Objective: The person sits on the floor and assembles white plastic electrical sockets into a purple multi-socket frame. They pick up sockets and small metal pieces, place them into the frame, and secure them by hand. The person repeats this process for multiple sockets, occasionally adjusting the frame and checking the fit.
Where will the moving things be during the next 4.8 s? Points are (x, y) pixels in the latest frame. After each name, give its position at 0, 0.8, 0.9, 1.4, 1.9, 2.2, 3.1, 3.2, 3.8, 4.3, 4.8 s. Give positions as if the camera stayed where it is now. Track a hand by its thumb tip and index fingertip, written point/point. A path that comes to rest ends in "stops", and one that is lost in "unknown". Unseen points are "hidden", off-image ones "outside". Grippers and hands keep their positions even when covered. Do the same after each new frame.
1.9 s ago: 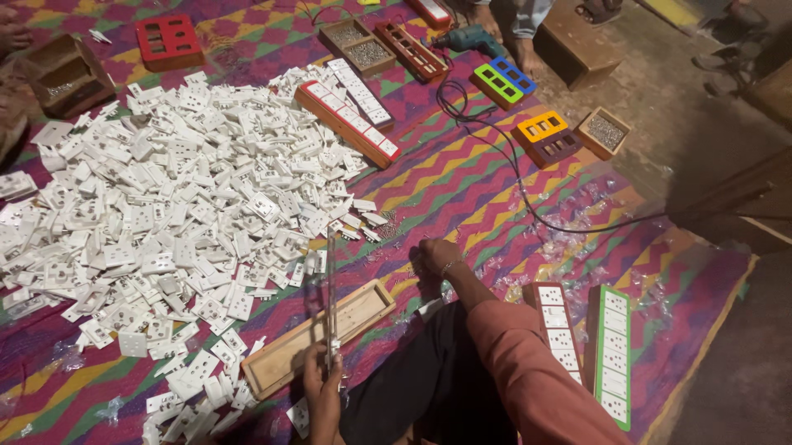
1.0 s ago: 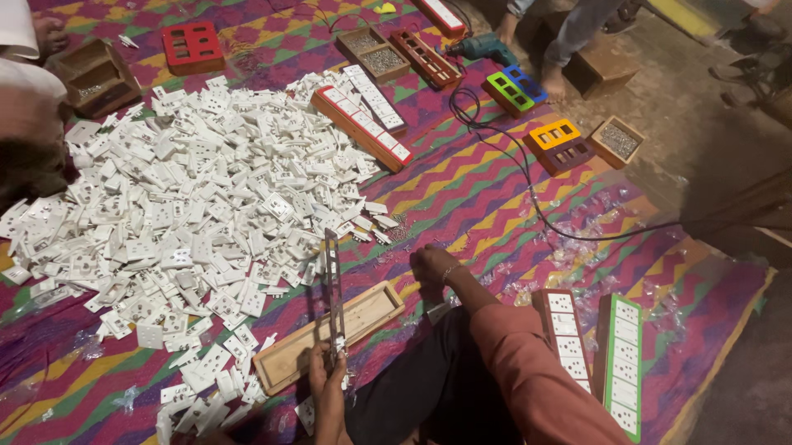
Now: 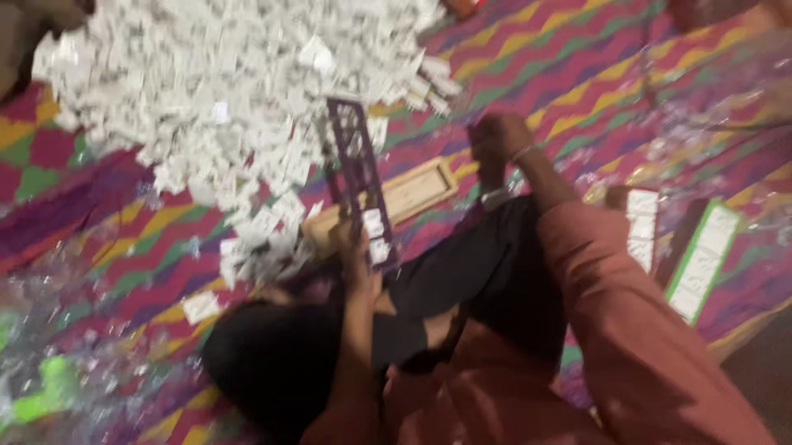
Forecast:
purple multi-socket frame: (361, 183) (371, 187) (372, 188) (378, 188) (396, 189) stops
left hand: (363, 230)/(362, 219) (371, 232)/(363, 214) (372, 229)/(366, 217) (374, 224)/(369, 216) (386, 229)/(383, 221) (389, 232)/(385, 221) (387, 233)/(385, 225) (387, 233)/(385, 224) (387, 234)/(383, 227) (386, 233)/(382, 225) (390, 239)/(383, 224)
right hand: (469, 151)/(474, 128) (472, 128)/(474, 123) (475, 123)/(474, 121) (469, 122)/(473, 111) (396, 216)/(394, 209) (391, 220)/(390, 215) stops

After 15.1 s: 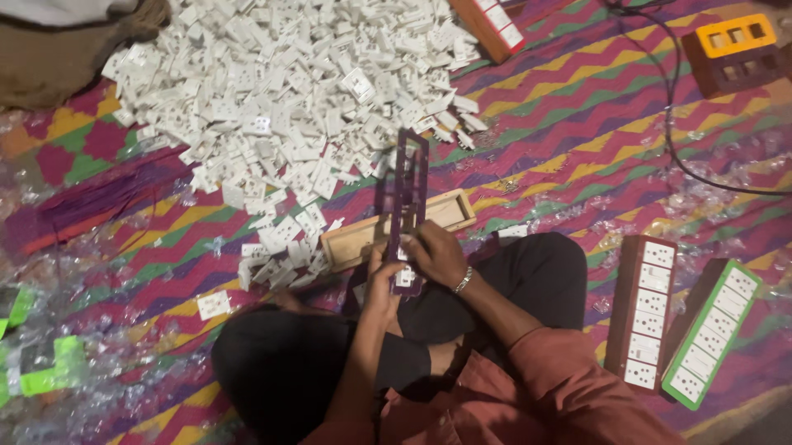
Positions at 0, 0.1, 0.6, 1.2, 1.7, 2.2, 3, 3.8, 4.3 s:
purple multi-socket frame: (410, 211) (396, 206) (369, 198) (377, 202) (371, 213) (346, 222) (390, 198) (414, 226) (426, 243)
white plastic socket: hidden hidden hidden hidden hidden hidden hidden (482, 181) (424, 252)
left hand: (399, 264)/(394, 243) (393, 261)/(387, 237) (377, 259)/(367, 233) (383, 260)/(374, 238) (382, 264)/(383, 235) (378, 267)/(361, 231) (390, 251)/(358, 217) (406, 266)/(388, 231) (404, 278)/(394, 231)
right hand: (407, 238)/(413, 235) (414, 232)/(417, 230) (414, 237)/(411, 243) (409, 246)/(399, 246) (406, 254)/(394, 252) (400, 264)/(398, 262) (404, 120)/(405, 104) (483, 176)/(483, 165) (421, 248)/(411, 239)

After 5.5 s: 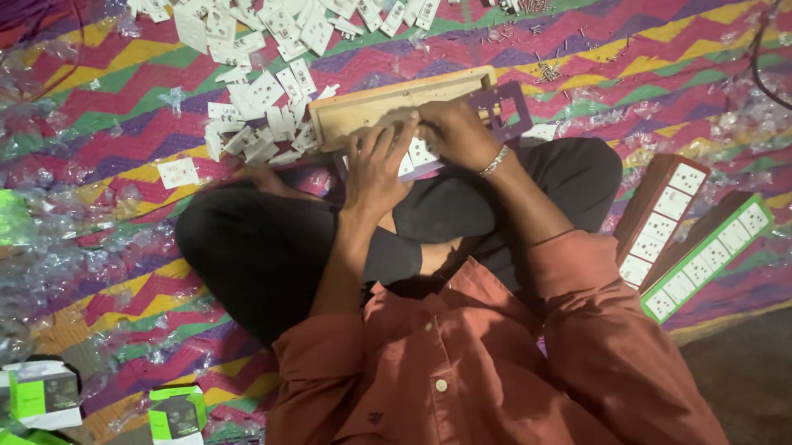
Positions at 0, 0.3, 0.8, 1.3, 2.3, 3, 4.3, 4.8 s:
purple multi-socket frame: (436, 137) (435, 120) (402, 85) (428, 93) (440, 120) (442, 124) (443, 111) (368, 66)
white plastic socket: (422, 147) (413, 132) (381, 113) (403, 115) (417, 137) (420, 138) (416, 133) (361, 115)
left hand: (407, 175)/(411, 113) (407, 171)/(398, 115) (388, 146)/(367, 110) (407, 158)/(391, 119) (415, 163)/(411, 132) (416, 166)/(417, 132) (413, 159)/(405, 119) (380, 144)/(350, 110)
right hand: (415, 132)/(419, 121) (408, 137)/(406, 111) (500, 47)/(502, 35) (515, 64)/(527, 53) (429, 123)/(429, 110) (436, 122)/(433, 113) (431, 130)/(425, 111) (549, 42)/(558, 36)

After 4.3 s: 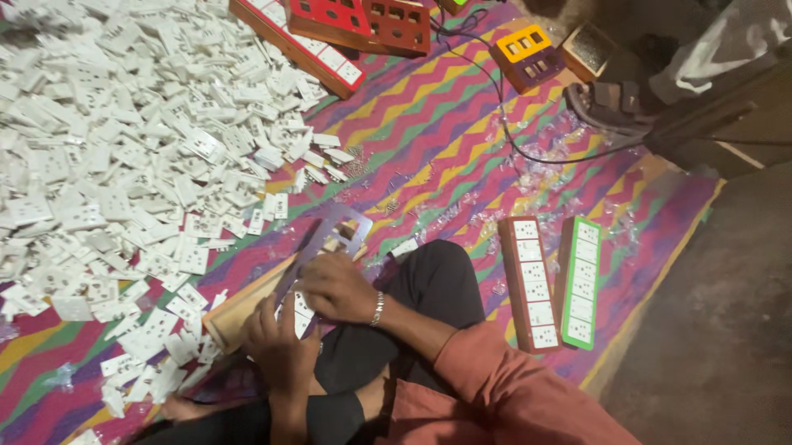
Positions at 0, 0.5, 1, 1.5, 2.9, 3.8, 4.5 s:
purple multi-socket frame: (317, 274) (243, 269) (249, 279) (252, 276) (263, 279) (282, 282) (276, 284)
white plastic socket: (304, 300) (251, 309) (269, 298) (270, 293) (278, 296) (290, 295) (284, 296)
left hand: (313, 322)/(288, 295) (278, 324)/(240, 309) (280, 321)/(282, 302) (273, 315)/(290, 300) (283, 316)/(293, 306) (290, 318)/(306, 298) (285, 317)/(302, 302)
right hand: (313, 294)/(300, 283) (378, 190)/(382, 184) (366, 215)/(377, 199) (367, 221)/(368, 212) (329, 241)/(330, 240) (309, 284)/(306, 284) (301, 292)/(299, 289)

